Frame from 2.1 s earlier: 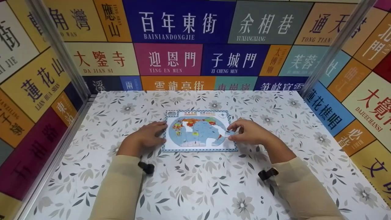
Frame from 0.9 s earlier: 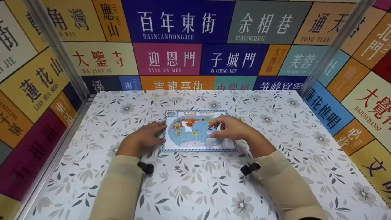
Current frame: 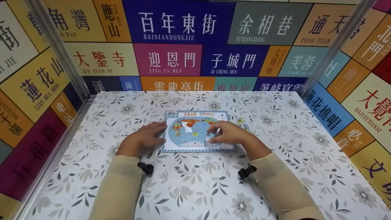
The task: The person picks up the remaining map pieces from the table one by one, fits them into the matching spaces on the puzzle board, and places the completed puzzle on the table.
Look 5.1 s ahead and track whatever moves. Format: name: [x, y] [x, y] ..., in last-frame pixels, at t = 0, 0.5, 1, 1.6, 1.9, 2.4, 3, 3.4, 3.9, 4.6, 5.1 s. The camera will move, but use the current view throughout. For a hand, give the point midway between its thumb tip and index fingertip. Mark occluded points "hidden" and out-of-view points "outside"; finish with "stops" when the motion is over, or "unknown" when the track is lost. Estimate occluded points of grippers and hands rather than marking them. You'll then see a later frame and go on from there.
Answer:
right hand: [212, 135] [211, 138] [211, 140] [211, 139] [212, 140] [212, 140] [213, 139] [220, 130] [231, 123] [246, 120] [250, 122]

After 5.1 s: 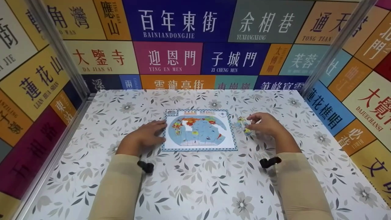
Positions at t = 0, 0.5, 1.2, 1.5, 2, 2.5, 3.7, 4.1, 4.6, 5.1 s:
yellow-green South America puzzle piece: [247, 130] [247, 129] [247, 129] [249, 129] [249, 129] [249, 129] [247, 127] [244, 126] [241, 126] [237, 126]
right hand: [250, 121] [249, 124] [249, 126] [251, 126] [252, 125] [252, 126] [251, 124] [247, 124] [244, 123] [240, 123]

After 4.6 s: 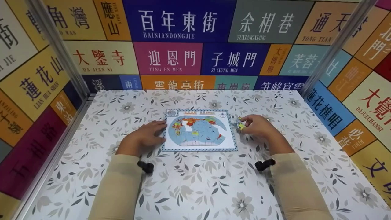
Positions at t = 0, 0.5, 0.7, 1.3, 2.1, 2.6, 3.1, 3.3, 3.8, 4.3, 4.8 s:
yellow-green South America puzzle piece: [241, 126] [237, 126] [235, 127] [228, 128] [223, 130] stops
right hand: [244, 123] [240, 124] [239, 124] [232, 125] [227, 128] stops

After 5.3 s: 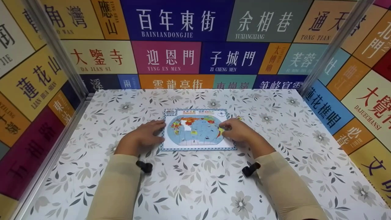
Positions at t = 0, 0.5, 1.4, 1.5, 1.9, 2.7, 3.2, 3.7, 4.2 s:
right hand: [225, 127] [227, 123] [241, 118] [241, 119] [240, 120] [242, 120] stops

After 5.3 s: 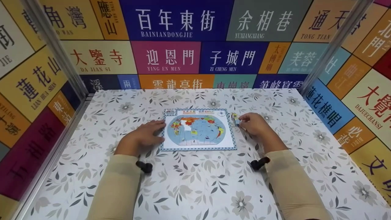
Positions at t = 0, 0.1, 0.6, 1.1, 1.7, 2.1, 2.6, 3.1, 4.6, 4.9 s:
blue and yellow Asia puzzle piece: [236, 119] [235, 118] [232, 117] [224, 115] [208, 115] [195, 115] [186, 116] [185, 120] [185, 124] [185, 125]
right hand: [243, 118] [243, 118] [239, 117] [232, 116] [215, 115] [202, 114] [193, 116] [191, 120] [191, 125] [191, 125]

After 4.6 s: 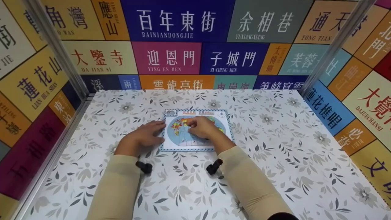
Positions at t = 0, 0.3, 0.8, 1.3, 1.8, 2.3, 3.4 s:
right hand: [191, 125] [191, 125] [191, 125] [190, 123] [190, 123] [189, 122] [208, 114]

